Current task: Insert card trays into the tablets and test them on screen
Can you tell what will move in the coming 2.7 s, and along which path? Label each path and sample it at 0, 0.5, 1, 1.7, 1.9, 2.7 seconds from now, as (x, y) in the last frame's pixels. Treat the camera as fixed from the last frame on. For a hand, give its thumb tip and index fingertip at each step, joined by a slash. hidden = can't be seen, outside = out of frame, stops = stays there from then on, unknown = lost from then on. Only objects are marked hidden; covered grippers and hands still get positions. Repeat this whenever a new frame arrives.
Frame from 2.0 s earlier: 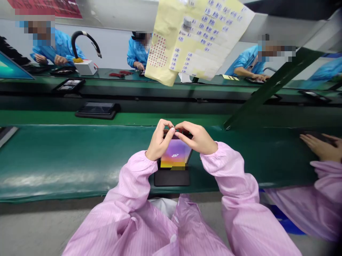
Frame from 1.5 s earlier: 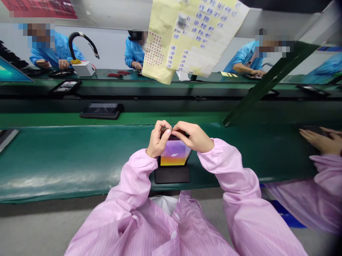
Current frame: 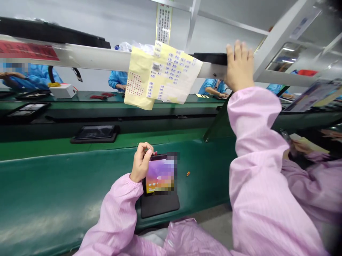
dark tablet on black pad: (219, 58) (220, 118) (221, 164) (196, 158) stops
small white and red card tray: (156, 153) (155, 149) (154, 146) (156, 155) (156, 156) (170, 137)
left hand: (150, 150)/(151, 151) (150, 144)/(150, 146) (150, 141)/(150, 144) (149, 151)/(149, 153) (151, 155)/(150, 156) (146, 146)/(153, 146)

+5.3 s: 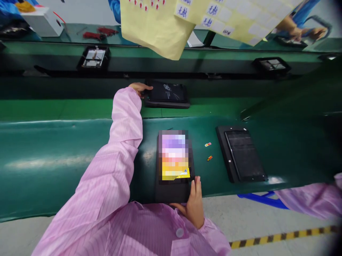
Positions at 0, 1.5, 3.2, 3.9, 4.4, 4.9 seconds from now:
black tablet with colourful screen: (175, 156) (175, 92) (198, 77) (209, 87) (239, 108) (239, 108)
black foam pad: (174, 188) (179, 108) (193, 97) (202, 103) (223, 113) (223, 113)
black tablet with printed screen film: (167, 92) (151, 166) (160, 157) (160, 158) (161, 157) (169, 160)
black foam pad: (167, 104) (153, 170) (152, 159) (154, 161) (156, 159) (165, 162)
left hand: (153, 90)/(150, 92) (139, 137)/(142, 129) (146, 149)/(141, 140) (146, 149)/(141, 141) (147, 149)/(144, 139) (160, 149)/(157, 138)
right hand: (171, 201)/(192, 182) (167, 160)/(167, 146) (196, 86)/(203, 82) (202, 98)/(219, 89) (188, 121)/(194, 112) (182, 157)/(181, 148)

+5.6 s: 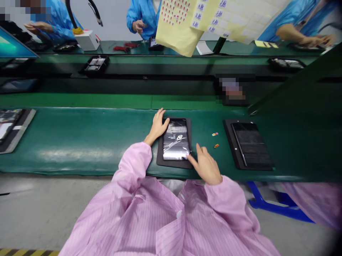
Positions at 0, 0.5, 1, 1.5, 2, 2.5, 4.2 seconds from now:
black tablet with printed screen film: (176, 139) (168, 146) (173, 150) (174, 146) (175, 145) (177, 139) (176, 139)
black foam pad: (174, 144) (168, 148) (174, 153) (173, 150) (174, 148) (176, 142) (176, 142)
left hand: (169, 120)/(167, 113) (146, 155)/(144, 171) (173, 174)/(159, 148) (171, 173)/(159, 144) (169, 169)/(163, 139) (172, 164)/(165, 136) (168, 157)/(168, 140)
right hand: (185, 155)/(191, 144) (197, 136)/(204, 129) (182, 145)/(188, 137) (183, 146)/(186, 137) (184, 147)/(189, 138) (186, 142)/(190, 132) (194, 143)/(191, 138)

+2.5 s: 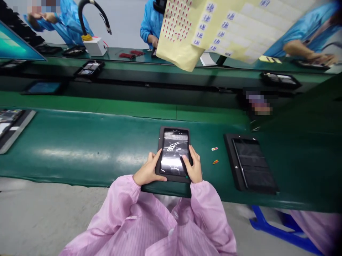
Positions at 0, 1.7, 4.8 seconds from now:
left hand: (167, 180)/(162, 148) (161, 176)/(163, 156) (168, 170)/(162, 151)
right hand: (184, 156)/(188, 145) (192, 158)/(189, 151) (214, 164)/(213, 158)

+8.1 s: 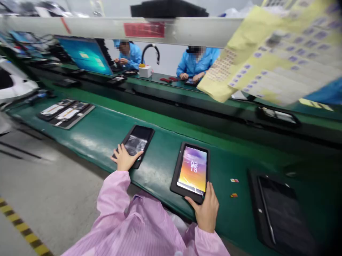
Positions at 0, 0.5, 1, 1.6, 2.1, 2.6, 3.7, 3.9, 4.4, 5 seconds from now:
black tablet with printed screen film: (193, 170) (194, 168) (195, 168) (194, 168) (197, 166) (204, 163) (212, 173) (208, 172) (204, 170) (203, 170)
black foam pad: (191, 174) (191, 172) (189, 187) stops
small white and red card tray: (234, 181) (234, 181) (234, 181) (234, 181) (234, 181) (234, 181) (248, 162) (216, 156) (206, 155) (206, 154)
left hand: (140, 151)/(122, 144) (137, 152)/(119, 145) (150, 150)/(137, 140) (186, 145)/(187, 146) (188, 142)/(190, 142) (195, 134)/(201, 135) (208, 149)/(205, 150) (206, 149)/(204, 151) stops
right hand: (186, 196)/(210, 182) (185, 196)/(210, 182) (197, 192)/(208, 177) (213, 162)/(212, 156) (217, 164)/(213, 156) (228, 173)/(225, 155) (252, 162)/(256, 162) (223, 158)/(222, 156) (212, 158)/(208, 157) (210, 156)/(211, 160)

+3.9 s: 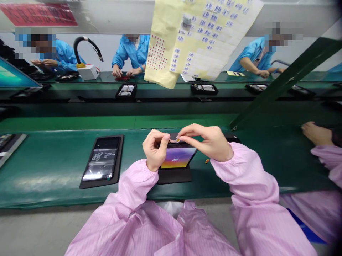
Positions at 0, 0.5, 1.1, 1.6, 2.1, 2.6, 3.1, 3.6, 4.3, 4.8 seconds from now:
black tablet with printed screen film: (177, 156) (173, 156) (172, 156) (175, 156) (175, 154) (175, 154) (172, 146) stops
small white and red card tray: (177, 139) (170, 141) (169, 141) (170, 141) (170, 138) (170, 136) (166, 121) (165, 122) stops
left hand: (168, 136)/(168, 139) (168, 137)/(168, 139) (168, 137)/(168, 139) (167, 136)/(167, 138) (167, 133)/(167, 136) (167, 130)/(167, 133) (164, 115)/(164, 119) unknown
right hand: (181, 140)/(181, 138) (174, 142)/(172, 143) (173, 142)/(175, 145) (172, 143)/(175, 146) (173, 140)/(175, 142) (171, 137)/(174, 139) (190, 132)/(183, 129) (185, 137)/(182, 134) (166, 141)/(170, 130) (160, 143)/(165, 133)

